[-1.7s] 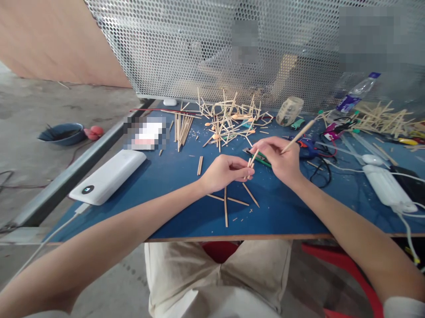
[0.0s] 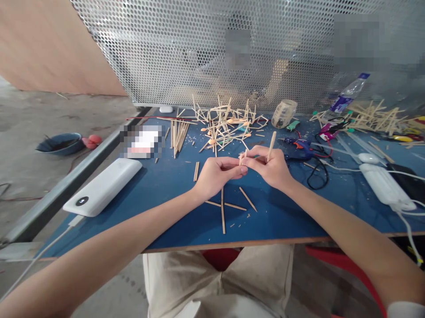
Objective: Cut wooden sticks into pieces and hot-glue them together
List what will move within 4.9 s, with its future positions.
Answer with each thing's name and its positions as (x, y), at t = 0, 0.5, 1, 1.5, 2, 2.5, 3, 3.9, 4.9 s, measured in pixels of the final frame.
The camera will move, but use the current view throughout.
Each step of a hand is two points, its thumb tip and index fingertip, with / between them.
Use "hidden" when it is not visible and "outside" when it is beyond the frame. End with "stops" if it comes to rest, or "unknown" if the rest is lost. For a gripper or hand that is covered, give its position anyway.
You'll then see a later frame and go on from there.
bunch of short wooden sticks: (241, 162) (242, 158) (240, 160) (218, 137) (236, 156) (239, 159) (233, 154) (237, 155) (239, 159)
long wooden stick: (272, 147) (270, 146) (269, 144) (261, 162) (252, 174) (252, 178) (275, 130) (256, 123) (247, 124)
left hand: (248, 170)/(247, 164) (248, 169)/(247, 164) (245, 169)/(242, 153) (227, 144)/(224, 142) (243, 167)/(241, 164) (245, 169)/(244, 169) (241, 162)/(239, 158) (243, 167)/(244, 162) (246, 171)/(245, 170)
right hand: (243, 162)/(241, 160) (243, 162)/(241, 160) (242, 162)/(239, 159) (246, 162)/(246, 139) (240, 173)/(243, 138) (241, 176)/(239, 144) (265, 139)/(250, 142) (244, 158)/(233, 150) (241, 163)/(241, 162)

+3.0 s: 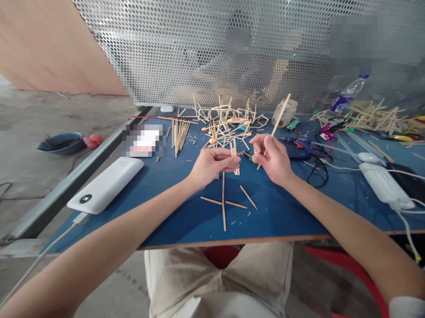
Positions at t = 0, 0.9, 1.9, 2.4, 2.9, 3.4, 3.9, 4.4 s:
bunch of short wooden sticks: (234, 153) (237, 154) (240, 158) (239, 156) (210, 133) (237, 155) (237, 160) (222, 136)
long wooden stick: (275, 129) (257, 122) (247, 123) (246, 124) (199, 83) (246, 122) (249, 125) (228, 91)
left hand: (241, 160)/(240, 157) (244, 165)/(245, 161) (247, 169)/(245, 168) (245, 165)/(244, 165) (219, 132)/(217, 135) (241, 164)/(239, 167) (242, 166)/(240, 169) (226, 144)/(223, 147)
right hand: (265, 138)/(251, 141) (244, 157)/(234, 149) (242, 161)/(241, 161) (246, 155)/(241, 159) (243, 160)/(236, 162) (244, 156)/(239, 153) (240, 161)/(238, 161) (245, 154)/(236, 147)

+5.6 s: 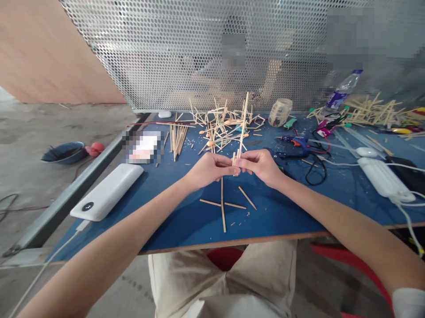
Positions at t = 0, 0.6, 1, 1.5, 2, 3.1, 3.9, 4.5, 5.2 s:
bunch of short wooden sticks: (235, 162) (238, 161) (238, 164) (238, 162) (238, 163) (238, 162) (238, 165) (238, 165) (203, 129)
long wooden stick: (243, 129) (246, 129) (246, 130) (245, 130) (243, 131) (243, 129) (244, 132) (246, 132) (197, 69)
left hand: (240, 171)/(238, 167) (243, 175)/(236, 146) (237, 174)/(237, 153) (236, 175)/(236, 151) (236, 176)/(236, 151) (245, 169)/(246, 157) (246, 175)/(235, 150) (244, 171)/(235, 148) (217, 135)/(213, 125)
right hand: (236, 164)/(233, 165) (237, 163)/(237, 167) (237, 163)/(238, 167) (236, 164)/(239, 169) (236, 165)/(240, 170) (235, 166)/(237, 169) (237, 163)/(235, 166) (235, 166)/(237, 171) (238, 165)/(233, 163)

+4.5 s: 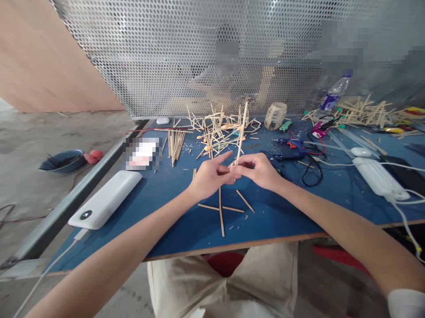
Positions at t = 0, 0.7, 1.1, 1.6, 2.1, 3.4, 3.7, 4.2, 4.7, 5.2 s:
bunch of short wooden sticks: (234, 170) (199, 136) (184, 144) (182, 154) (184, 155) (193, 165) (193, 165) (191, 163) (178, 152) (185, 157)
long wooden stick: (242, 137) (192, 80) (170, 103) (174, 122) (178, 129) (191, 138) (192, 138) (188, 136) (157, 118) (172, 123)
pair of short wooden sticks: (195, 175) (195, 175) (195, 175) (191, 180) (194, 177) (196, 165) (198, 165) (197, 163) (194, 180) (194, 178)
left hand: (240, 175)/(232, 152) (212, 141)/(208, 132) (196, 146)/(196, 142) (189, 153)/(191, 150) (190, 156)/(188, 145) (201, 169)/(204, 163) (201, 168)/(207, 164) (199, 165)/(203, 163) (186, 151)/(189, 146) (193, 157)/(197, 153)
right hand: (232, 171)/(234, 175) (234, 169)/(230, 167) (229, 172)/(224, 170) (191, 193)/(195, 170) (198, 188)/(197, 167) (203, 173)/(196, 154) (203, 172)/(196, 155) (204, 172)/(198, 151) (194, 192)/(199, 173) (193, 189)/(201, 171)

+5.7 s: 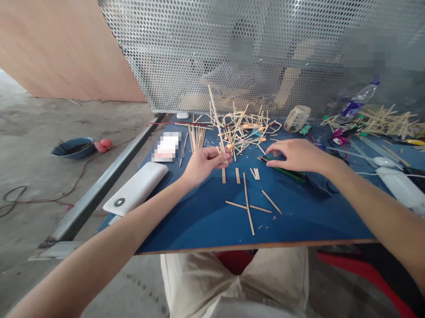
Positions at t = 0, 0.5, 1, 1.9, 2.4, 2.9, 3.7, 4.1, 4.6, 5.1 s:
bunch of short wooden sticks: (222, 156) (226, 158) (226, 156) (225, 156) (226, 158) (227, 158) (235, 169) (240, 175) stops
long wooden stick: (216, 121) (224, 124) (225, 123) (226, 124) (228, 125) (231, 126) (247, 139) (253, 144) stops
dark blue cutting pliers: (308, 160) (308, 160) (316, 168) (329, 146) (332, 136) (360, 139) (268, 160) (268, 168) stops
left hand: (231, 156)/(232, 154) (235, 160)/(235, 156) (235, 158)/(224, 156) (235, 158)/(224, 151) (235, 158)/(224, 154) (236, 159)/(227, 155) (243, 173)/(245, 167) (248, 179)/(249, 178) stops
right hand: (269, 165)/(268, 156) (304, 181)/(303, 165) (315, 187)/(309, 154) (332, 158)/(343, 143) (326, 142)/(323, 151) (344, 152)/(341, 164) (268, 173)/(267, 167) (269, 181)/(267, 176) stops

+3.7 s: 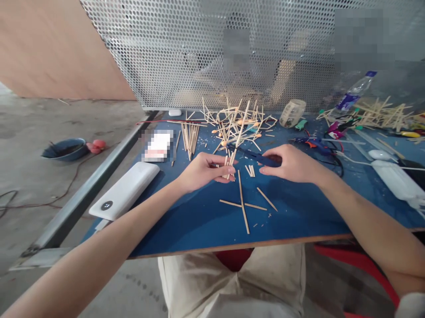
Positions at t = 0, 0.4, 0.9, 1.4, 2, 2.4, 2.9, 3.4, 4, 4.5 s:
bunch of short wooden sticks: (228, 167) (233, 174) (233, 175) (233, 175) (233, 175) (233, 175) (231, 174) (228, 163) (225, 158) (224, 156)
long wooden stick: (240, 136) (246, 141) (247, 143) (247, 142) (246, 142) (246, 143) (246, 144) hidden hidden hidden
dark blue cutting pliers: (259, 157) (258, 168) (259, 168) (259, 168) (259, 168) (258, 170) (256, 168) (262, 150) (257, 155) (256, 156)
left hand: (236, 171)/(238, 164) (241, 177)/(242, 176) (241, 178)/(242, 178) (243, 178)/(242, 179) (242, 177)/(242, 178) (242, 179)/(241, 179) (240, 177)/(241, 177) (237, 166)/(236, 163) (233, 160)/(231, 159) (231, 156)/(229, 155)
right hand: (263, 170)/(261, 165) (263, 179)/(261, 174) (263, 178)/(262, 172) (264, 179)/(263, 175) (265, 177)/(263, 173) (266, 178)/(265, 176) (262, 177)/(267, 177) (261, 168)/(272, 173) (264, 168)/(267, 162) (264, 167)/(267, 161)

